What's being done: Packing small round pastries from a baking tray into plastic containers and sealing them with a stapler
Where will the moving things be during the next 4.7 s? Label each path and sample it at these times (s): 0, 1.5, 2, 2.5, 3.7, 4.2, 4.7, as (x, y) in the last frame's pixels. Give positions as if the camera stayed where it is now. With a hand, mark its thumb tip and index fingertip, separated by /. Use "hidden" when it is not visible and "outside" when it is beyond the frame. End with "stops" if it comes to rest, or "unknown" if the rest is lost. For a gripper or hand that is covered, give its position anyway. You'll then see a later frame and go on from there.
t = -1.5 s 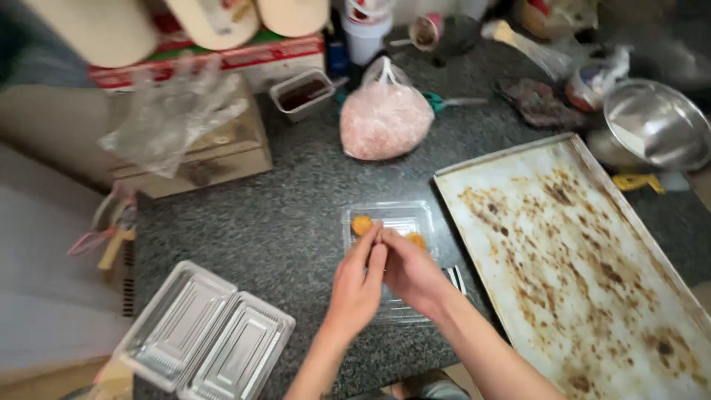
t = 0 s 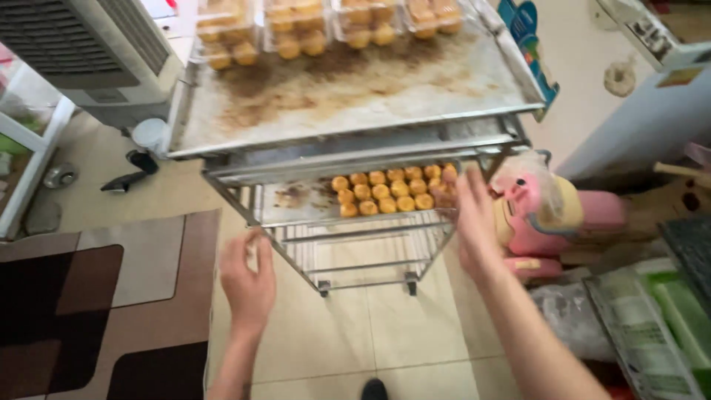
metal baking tray with round pastries: (358, 197) (303, 184) (274, 183) (160, 217) outside outside outside
left hand: (266, 243)/(265, 236) (270, 189)/(273, 192) (188, 192)/(195, 197) (48, 242)/(60, 261) unknown
right hand: (461, 182)/(468, 173) (254, 253)/(254, 255) (248, 238)/(258, 235) (201, 258)/(202, 256) outside outside outside

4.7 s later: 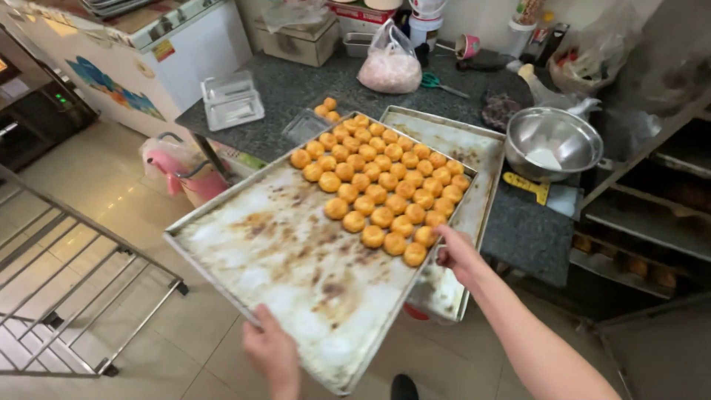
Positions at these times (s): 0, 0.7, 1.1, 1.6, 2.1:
metal baking tray with round pastries: (339, 222) (408, 202) (420, 191) stops
left hand: (258, 307)/(271, 327) (388, 281)/(396, 309) (343, 211)/(341, 194) (223, 150)/(246, 158) (249, 88)/(271, 97)
right hand: (433, 230)/(434, 233) (498, 220)/(498, 214) (350, 193)/(337, 197) (230, 139)/(221, 133) (346, 139)/(362, 140)

